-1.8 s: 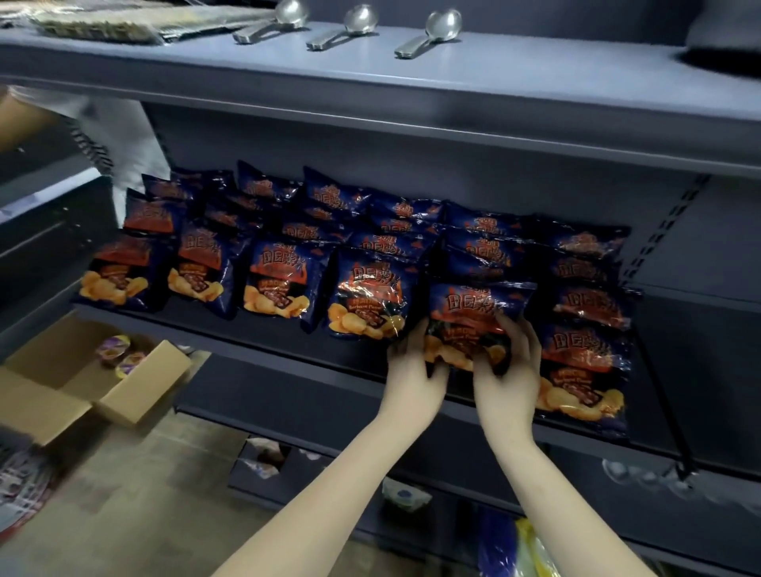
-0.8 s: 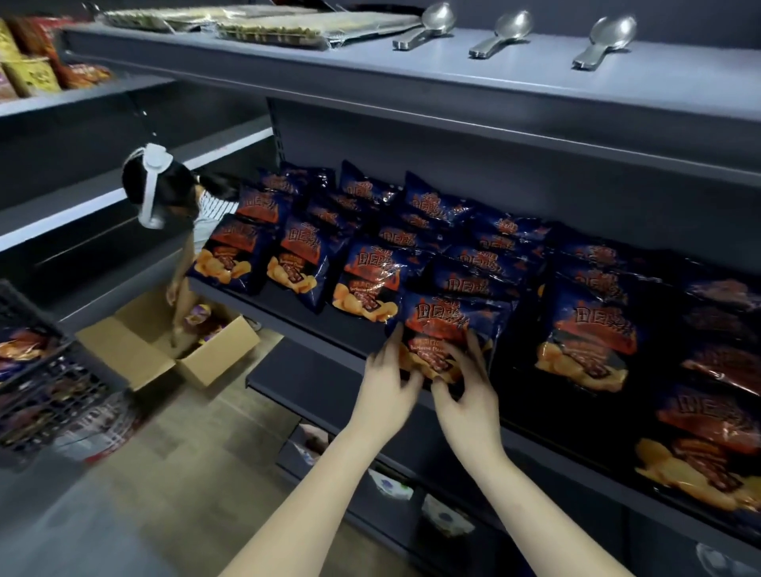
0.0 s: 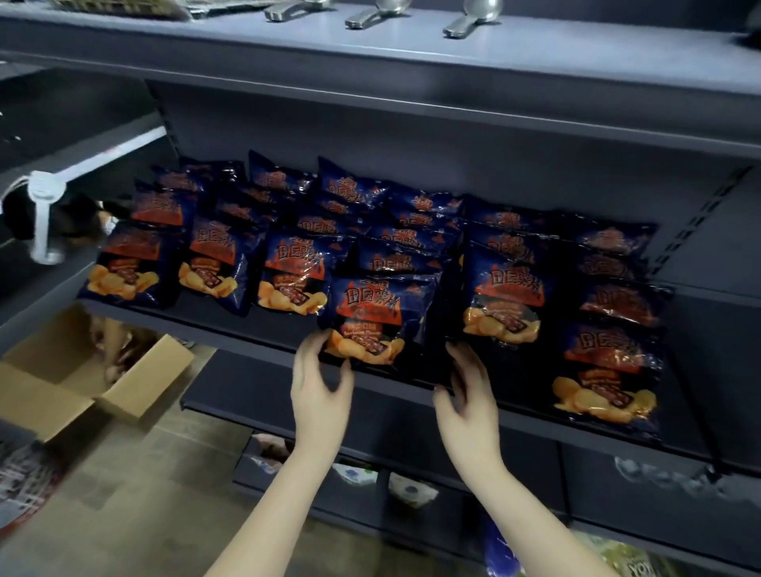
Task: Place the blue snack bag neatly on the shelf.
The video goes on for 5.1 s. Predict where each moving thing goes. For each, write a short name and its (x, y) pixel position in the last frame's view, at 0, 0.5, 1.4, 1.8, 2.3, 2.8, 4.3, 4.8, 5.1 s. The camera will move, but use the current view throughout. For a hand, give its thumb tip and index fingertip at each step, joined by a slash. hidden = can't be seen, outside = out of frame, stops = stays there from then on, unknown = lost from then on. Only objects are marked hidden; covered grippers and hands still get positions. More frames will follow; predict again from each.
blue snack bag: (608, 375) (608, 375) (500, 331) (494, 336) stops
blue snack bag: (621, 303) (621, 303) (621, 303) (621, 303) (634, 319) (629, 322) (239, 245) (271, 289) (276, 293)
left hand: (345, 362)/(329, 330) (543, 381)/(547, 334) (497, 369)/(484, 309) (488, 369)/(472, 312) (557, 361)/(566, 298) (610, 372)/(581, 316) (214, 295)/(222, 269) (250, 335)/(245, 296) (253, 336)/(242, 288)
right hand: (436, 386)/(438, 340) (655, 384)/(679, 346) (510, 372)/(525, 335) (504, 377)/(520, 339) (622, 366)/(633, 327) (638, 375)/(656, 340) (256, 302)/(277, 269) (277, 342)/(298, 308) (276, 347)/(301, 309)

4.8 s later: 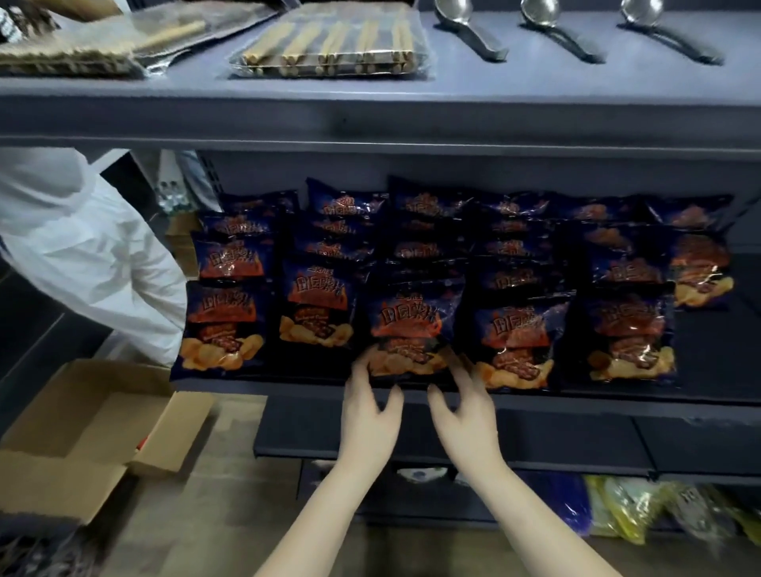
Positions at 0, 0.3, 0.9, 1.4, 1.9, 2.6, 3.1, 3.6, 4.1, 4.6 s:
blue snack bag: (699, 269) (699, 269) (699, 269) (699, 269) (704, 268) (695, 275) (756, 233) (518, 239) (272, 275) (282, 295)
left hand: (398, 383)/(382, 343) (397, 383)/(371, 335) (386, 369)/(376, 317) (624, 354)/(644, 310) (747, 285)/(719, 245) (728, 272)/(681, 240) outside/(722, 193) (519, 257)/(478, 206) (188, 265)/(201, 244) (209, 281)/(222, 263)
right hand: (430, 384)/(439, 344) (428, 390)/(440, 344) (446, 386)/(455, 346) (659, 373)/(675, 336) outside (724, 273)/(737, 254) outside (551, 277)/(580, 223) (318, 296)/(328, 255) (334, 301)/(345, 263)

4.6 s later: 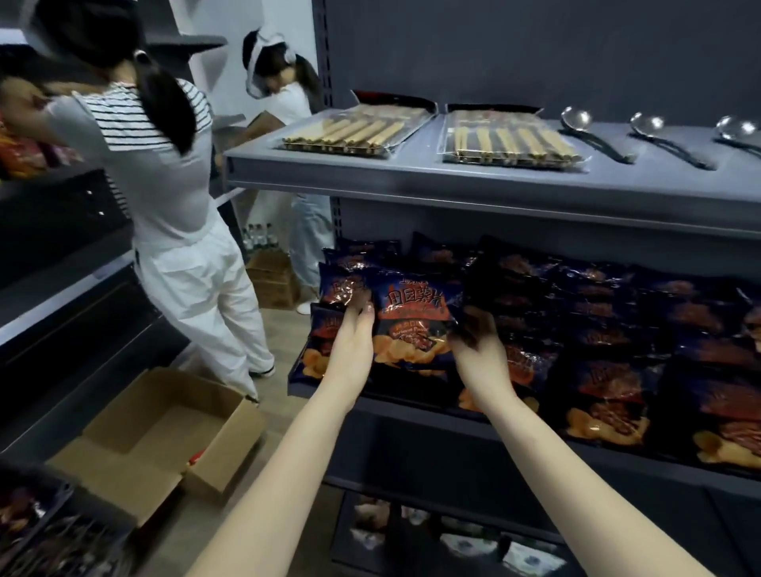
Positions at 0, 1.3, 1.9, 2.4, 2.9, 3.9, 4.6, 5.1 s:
blue snack bag: (413, 319) (416, 355) (412, 355) (406, 359) stops
blue snack bag: (322, 345) (322, 345) (322, 345) (322, 345) (322, 345) (333, 336) (343, 323) (341, 320)
left hand: (367, 299)/(368, 288) (405, 371)/(397, 327) (399, 386)/(398, 349) (390, 366)/(388, 335) (390, 367)/(388, 337) (315, 368)/(297, 323) (319, 348)/(307, 312) (320, 353)/(307, 320)
right hand: (453, 330)/(463, 301) (450, 381)/(470, 336) (441, 379)/(445, 348) (422, 362)/(428, 332) (420, 362)/(426, 332) (347, 378)/(342, 359) (363, 379)/(355, 362) (361, 379)/(354, 368)

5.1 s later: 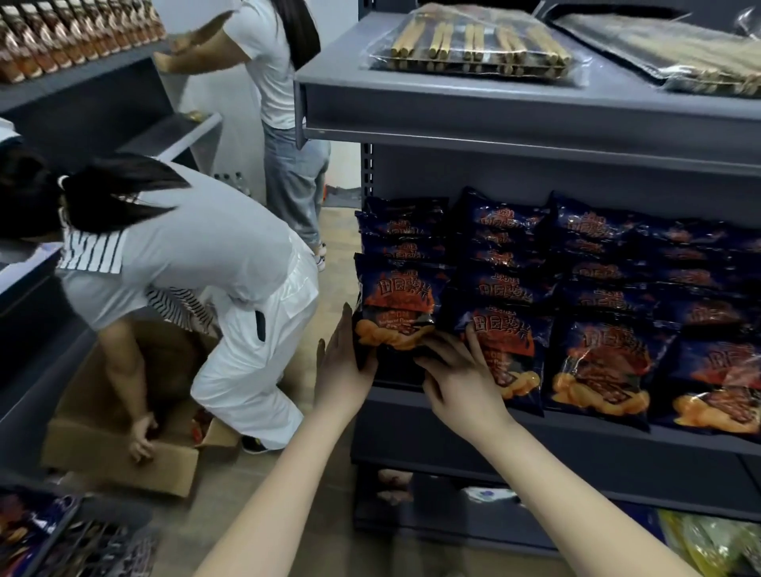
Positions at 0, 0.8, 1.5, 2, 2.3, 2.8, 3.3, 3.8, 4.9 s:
left hand: (373, 346)/(351, 306) (376, 339)/(356, 301) (380, 341)/(354, 318) (384, 357)/(346, 311) (394, 352)/(360, 300) (693, 299)/(675, 249) outside outside outside
right hand: (430, 375)/(419, 362) (424, 383)/(420, 354) (425, 380)/(416, 349) (426, 381)/(417, 354) (424, 380)/(416, 355) (687, 356)/(682, 321) outside outside outside

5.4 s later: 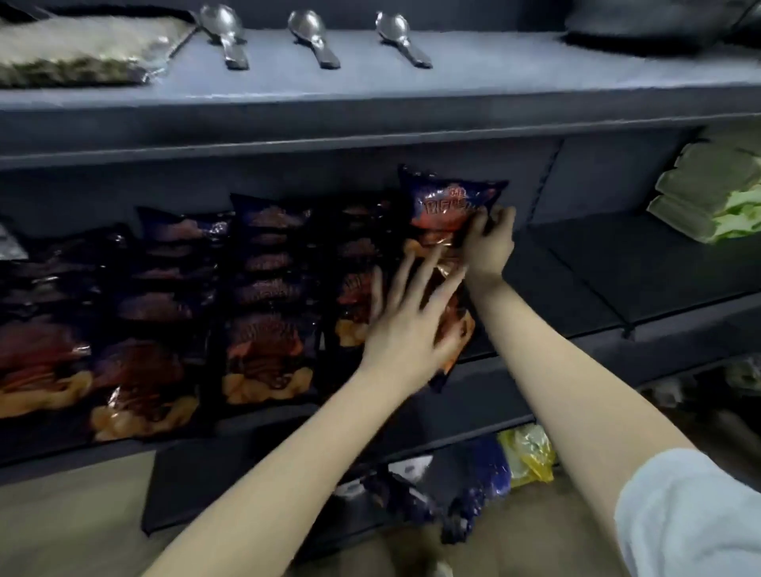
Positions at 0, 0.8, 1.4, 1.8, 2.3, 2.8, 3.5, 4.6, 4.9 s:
blue snack bag: (398, 496) outside stops
blue snack bag: (464, 514) (420, 536) stops
blue snack bag: (446, 217) (391, 216) (170, 267) outside (37, 379) (54, 384) (35, 392) (20, 402) (20, 402)
left hand: (459, 316)/(448, 259) (356, 230)/(327, 196) (116, 221)/(113, 223) outside outside outside outside (122, 416)/(106, 374) (88, 426)/(67, 383)
right hand: (486, 210)/(483, 216) (435, 192)/(439, 200) (156, 250)/(175, 232) outside/(2, 242) (20, 364)/(38, 301) (29, 381)/(59, 328) outside/(45, 307) (173, 401)/(155, 344) (171, 407)/(149, 346)

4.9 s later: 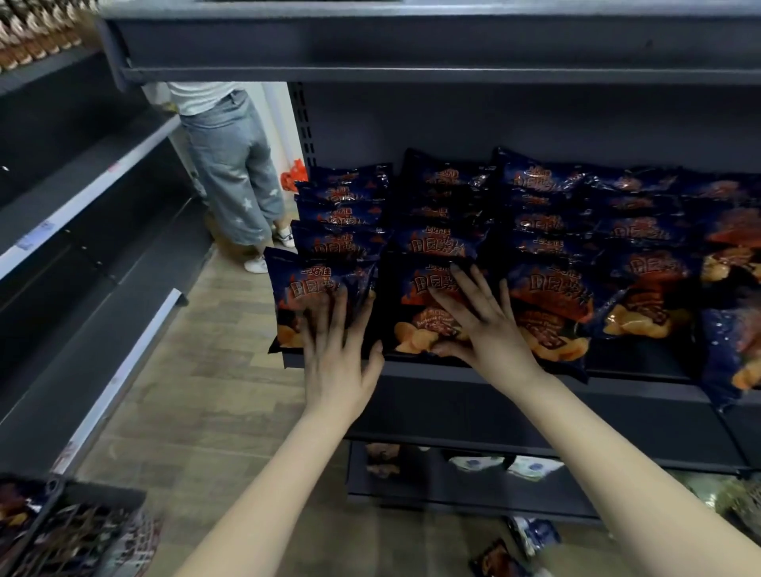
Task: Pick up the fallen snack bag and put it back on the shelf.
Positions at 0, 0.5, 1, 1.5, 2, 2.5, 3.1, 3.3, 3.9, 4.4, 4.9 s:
blue snack bag: (496, 562) (496, 562) (496, 562) (496, 562) (496, 562) (507, 576) outside outside outside outside outside
blue snack bag: (534, 535) (534, 535) (534, 535) (534, 535) (534, 535) (532, 532) outside outside outside outside outside
left hand: (375, 340)/(363, 299) (429, 421)/(427, 385) outside/(459, 550) outside outside outside outside outside outside outside outside/(759, 329)
right hand: (433, 344)/(434, 284) (445, 382)/(447, 356) (570, 538)/(566, 515) outside/(560, 573) outside/(553, 576) (530, 537)/(527, 542) outside outside outside outside outside

